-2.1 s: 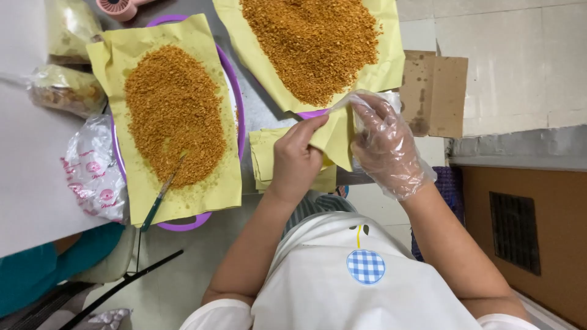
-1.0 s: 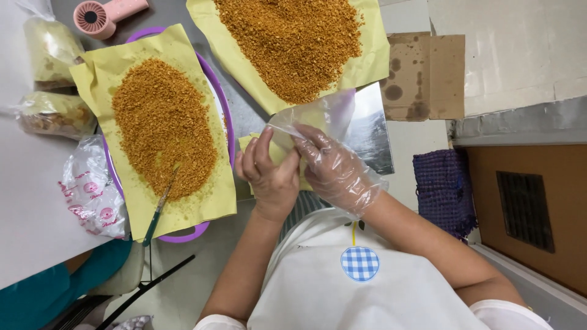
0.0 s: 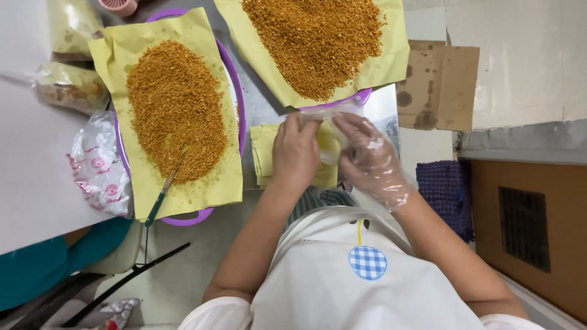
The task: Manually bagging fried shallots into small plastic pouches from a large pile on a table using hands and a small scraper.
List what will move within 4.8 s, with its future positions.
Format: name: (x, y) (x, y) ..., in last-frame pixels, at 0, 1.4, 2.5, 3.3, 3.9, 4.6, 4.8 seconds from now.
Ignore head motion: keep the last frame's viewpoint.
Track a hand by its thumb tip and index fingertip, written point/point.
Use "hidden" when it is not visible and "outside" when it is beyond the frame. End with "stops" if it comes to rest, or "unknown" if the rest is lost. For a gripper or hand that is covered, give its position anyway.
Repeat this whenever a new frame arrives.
clear plastic pouch: (328, 136) (354, 139) (360, 143) (362, 134) (358, 134) (359, 130) (355, 130)
yellow paper sheet: (327, 141) (350, 143) (354, 153) (355, 138) (351, 138) (351, 136) (347, 135)
yellow paper sheet: (273, 156) (273, 156) (273, 156) (273, 156) (291, 142) (294, 148) (300, 147)
left hand: (311, 137)/(319, 124) (329, 150)/(323, 154) (349, 148)/(341, 139) (284, 168)/(285, 145) (281, 155)/(286, 152) (266, 165)/(266, 155) (271, 165)/(275, 156)
right hand: (348, 154)/(331, 116) (337, 174)/(330, 152) (366, 164)/(360, 133) (378, 150)/(377, 111) (376, 152)/(375, 113) (371, 149)/(371, 108) (365, 147)/(363, 108)

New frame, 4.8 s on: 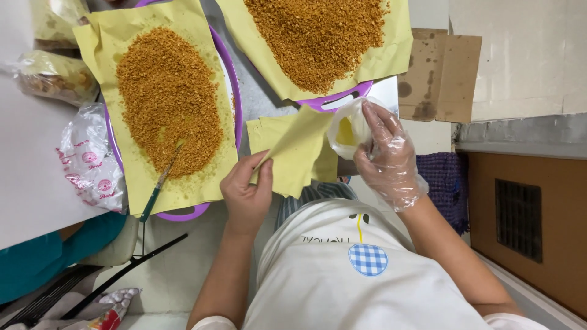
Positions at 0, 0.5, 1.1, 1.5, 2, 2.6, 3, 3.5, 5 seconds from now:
clear plastic pouch: (354, 126) (358, 121) (365, 135) (357, 122) (360, 123) (375, 136) (371, 136) (356, 148) (347, 112)
yellow paper sheet: (298, 151) (326, 153) (326, 167) (330, 155) (325, 165) (335, 155) (340, 159) (339, 169) (338, 155)
left hand: (268, 162)/(271, 154) (298, 163)/(305, 155) (293, 156)/(301, 151) (300, 151)/(307, 143) (302, 151)/(313, 143) (304, 138)/(308, 133) (307, 147)/(311, 142) (311, 155)/(321, 149) (308, 149)/(311, 131)
right hand: (365, 144)/(363, 104) (359, 144)/(351, 105) (349, 147)/(328, 118) (352, 143)/(356, 105) (362, 146)/(365, 106) (334, 161)/(322, 132) (337, 161)/(326, 129) (328, 160)/(309, 139) (355, 138)/(357, 131)

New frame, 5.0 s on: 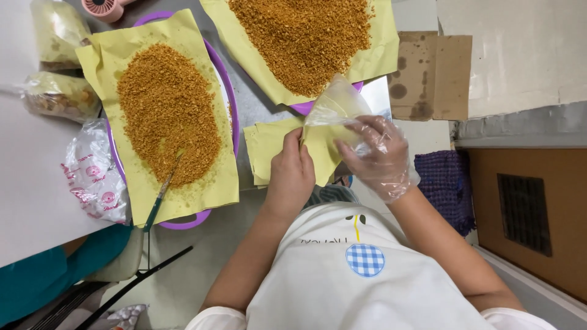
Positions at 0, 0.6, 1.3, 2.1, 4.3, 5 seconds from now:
clear plastic pouch: (338, 110) (352, 118) (351, 116) (340, 107) (329, 126) (378, 139)
yellow paper sheet: (326, 147) (325, 146) (329, 137) (334, 114) (334, 126) (366, 143)
left hand: (302, 148)/(305, 131) (312, 152)/(312, 142) (311, 158)/(314, 142) (307, 141)/(313, 128) (329, 123)/(327, 113) (354, 142)/(361, 137)
right hand: (347, 135)/(347, 128) (327, 135)/(319, 123) (324, 157)/(307, 144) (310, 168)/(298, 153) (380, 128)/(372, 117) (377, 104)/(368, 98)

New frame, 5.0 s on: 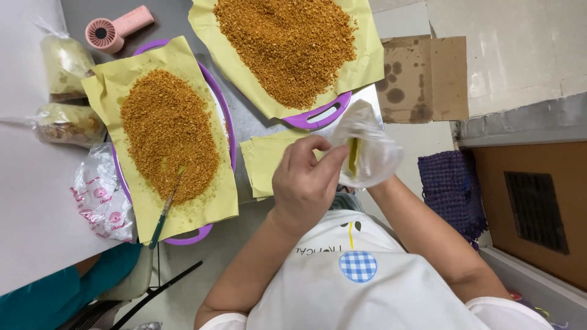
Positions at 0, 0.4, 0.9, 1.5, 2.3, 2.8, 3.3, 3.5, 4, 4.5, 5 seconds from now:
clear plastic pouch: (365, 147) (359, 152) (345, 140) (338, 136) (342, 135) (348, 144) (314, 124) (302, 115) (298, 92) (261, 61) (251, 55)
yellow paper sheet: (354, 151) (350, 152) (333, 133) (338, 144) (344, 145) (348, 148) (315, 126) (303, 117) (297, 94) (268, 61) (260, 53)
left hand: (338, 152)/(344, 147) (343, 156)/(344, 151) (322, 150)/(324, 138) (314, 139)/(318, 136) (322, 142)/(323, 137) (325, 147)/(333, 138) (293, 129)/(303, 116) (280, 118)/(290, 107) (265, 100)/(282, 78) (260, 75)/(267, 53) (255, 68)/(254, 45)
right hand: (363, 113)/(356, 107) (373, 111)/(367, 103) (373, 128)/(385, 99) (357, 150)/(351, 112) (367, 138)/(360, 130) (365, 142)/(365, 129) (326, 129)/(322, 115) (321, 118)/(316, 105) (318, 92)/(310, 85) (288, 44)/(284, 37) (281, 26)/(291, 2)

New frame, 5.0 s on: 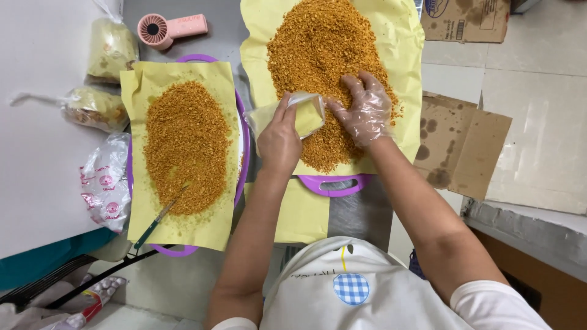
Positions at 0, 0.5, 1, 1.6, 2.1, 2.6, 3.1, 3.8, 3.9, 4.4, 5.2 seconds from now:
clear plastic pouch: (289, 116) (287, 116) (283, 119) (294, 115) (292, 114) (293, 114) (284, 113) (303, 96) (302, 93) (313, 104) (312, 109)
yellow paper sheet: (298, 117) (292, 116) (276, 124) (294, 119) (293, 119) (293, 118) (270, 123) (306, 103) (301, 99) (312, 107) (312, 112)
handful of fried shallots: (353, 94) (347, 101) (327, 107) hidden hidden hidden hidden hidden hidden hidden hidden
handful of fried shallots: hidden hidden hidden hidden (342, 101) (347, 100) (317, 103) hidden hidden hidden hidden
left hand: (288, 129)/(295, 108) (296, 125)/(301, 103) (305, 120)/(309, 98) (299, 121)/(302, 96) (292, 125)/(295, 97) (296, 122)/(301, 95) (301, 122)/(306, 94) (284, 108)/(288, 78) (284, 106)/(289, 76) (293, 105)/(311, 87) (309, 121)/(309, 99)
right hand: (327, 99)/(346, 77) (349, 75)/(344, 83) (325, 89)/(323, 93) (331, 94)/(341, 84) (334, 118)/(334, 95) (351, 81)/(343, 82) (305, 86)/(300, 88) (340, 73)/(334, 71) (349, 82)/(345, 76) (326, 135)/(333, 112) (372, 93)/(359, 95)

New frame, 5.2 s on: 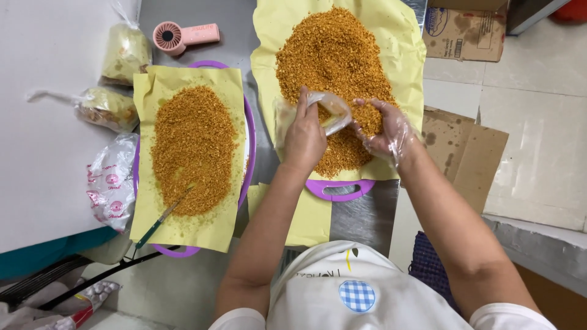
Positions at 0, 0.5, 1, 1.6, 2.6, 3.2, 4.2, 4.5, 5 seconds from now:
clear plastic pouch: (319, 115) (301, 119) (298, 117) (292, 99) (292, 97) (289, 97) (298, 99) stops
yellow paper sheet: (319, 117) (293, 123) (291, 123) hidden (291, 96) (290, 99) (298, 98) (300, 100) hidden
handful of fried shallots: (367, 118) (350, 117) (336, 110) (299, 104) hidden hidden hidden hidden hidden
handful of fried shallots: hidden hidden hidden hidden hidden (328, 106) (358, 104) (331, 101) (309, 103)
left hand: (316, 126)/(316, 105) (325, 130)/(326, 104) (319, 131)/(324, 99) (291, 126)/(289, 91) (273, 117)/(282, 95) (276, 108)/(284, 94) (276, 113)/(286, 92) (279, 113)/(292, 90) (280, 116)/(294, 90)
right hand: (376, 102)/(364, 104) (350, 93)/(341, 99) (325, 97)/(324, 102) (290, 72)/(286, 88) (323, 80)/(343, 67) (326, 118)/(320, 103) (364, 85)/(351, 87) (337, 77)/(323, 84) (308, 86)/(309, 94)

